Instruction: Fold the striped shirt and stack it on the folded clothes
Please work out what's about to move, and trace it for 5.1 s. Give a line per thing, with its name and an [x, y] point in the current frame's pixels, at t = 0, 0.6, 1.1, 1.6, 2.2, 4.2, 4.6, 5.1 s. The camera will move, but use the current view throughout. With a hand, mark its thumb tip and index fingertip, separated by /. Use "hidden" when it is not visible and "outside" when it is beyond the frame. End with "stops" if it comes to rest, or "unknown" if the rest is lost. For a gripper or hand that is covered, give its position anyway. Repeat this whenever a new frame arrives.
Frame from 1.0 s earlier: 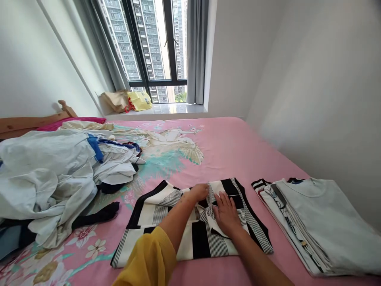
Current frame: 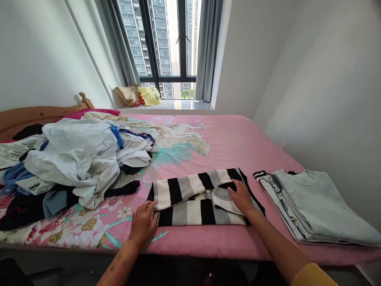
left hand: [157, 212]/[158, 204] [164, 201]/[154, 210] [165, 202]/[161, 207] [158, 161]/[160, 161] [159, 184]/[157, 183] unknown
right hand: [231, 189]/[233, 181] [253, 200]/[257, 200] [247, 202]/[246, 205] [245, 165]/[243, 165] [233, 194]/[234, 194] [232, 170]/[235, 174] [231, 169]/[230, 170] [232, 171]/[232, 169]

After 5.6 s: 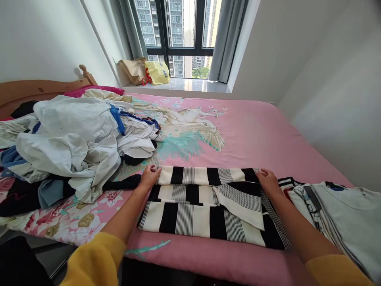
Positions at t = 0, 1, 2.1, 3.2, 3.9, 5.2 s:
black and cream striped shirt: [210, 204] [204, 201] [206, 202] [216, 191] [205, 195] [210, 192]
left hand: [160, 169]/[157, 168] [214, 214]/[217, 202] [242, 216]/[246, 203] [191, 177]/[190, 174] [152, 196]/[150, 197] [202, 229]/[206, 215]
right hand: [254, 172]/[256, 170] [268, 236]/[258, 215] [264, 194]/[263, 201] [255, 183]/[252, 182] [248, 174]/[249, 176] [224, 223]/[219, 208]

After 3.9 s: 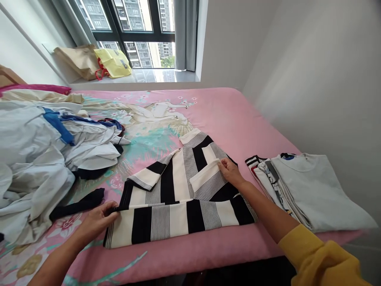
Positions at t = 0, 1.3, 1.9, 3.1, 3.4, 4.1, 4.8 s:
black and cream striped shirt: [180, 195] [184, 190] [184, 188] [181, 191] [179, 192] [182, 189] [186, 190]
left hand: [118, 212]/[118, 213] [179, 231]/[182, 214] [164, 210]/[167, 198] [141, 207]/[137, 209] [125, 209]/[127, 207] [152, 215]/[157, 204] [120, 217]/[119, 205]
right hand: [219, 163]/[220, 165] [199, 219]/[194, 205] [183, 206]/[174, 197] [189, 194]/[187, 192] [210, 163]/[209, 161] [211, 181]/[209, 172] [237, 195]/[236, 185]

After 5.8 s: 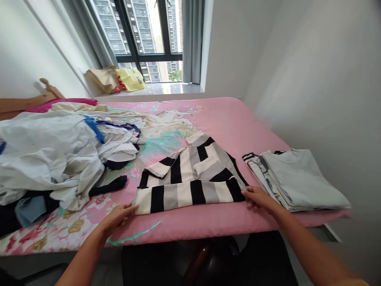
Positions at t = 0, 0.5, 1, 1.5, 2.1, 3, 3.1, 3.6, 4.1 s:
black and cream striped shirt: [192, 178] [191, 182] [192, 184] [190, 181] [192, 182] [187, 184] [186, 183] [189, 181] [185, 184]
left hand: [141, 205]/[136, 210] [141, 206]/[135, 212] [176, 205]/[187, 201] [190, 200]/[195, 189] [181, 176]/[178, 167] [151, 162]/[151, 163] [151, 163]/[151, 163] [150, 162]/[149, 161] [142, 163]/[141, 162]
right hand: [240, 192]/[247, 196] [244, 191]/[249, 195] [220, 193]/[215, 192] [209, 184]/[206, 177] [205, 173]/[208, 163] [198, 140]/[198, 136] [199, 138]/[200, 134] [203, 132]/[203, 132] [221, 137]/[218, 132]

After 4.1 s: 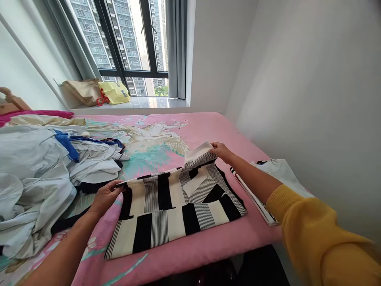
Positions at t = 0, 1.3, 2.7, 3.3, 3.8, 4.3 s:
black and cream striped shirt: [176, 205] [181, 210] [179, 209] [181, 209] [177, 209] [179, 206]
left hand: [126, 185]/[125, 183] [130, 187]/[127, 184] [133, 206]/[133, 197] [146, 198]/[144, 189] [146, 198]/[142, 188] [144, 198]/[139, 188]
right hand: [210, 151]/[207, 147] [228, 182]/[225, 182] [226, 210]/[223, 206] [215, 199]/[211, 197] [215, 181]/[213, 175] [197, 183]/[206, 171]

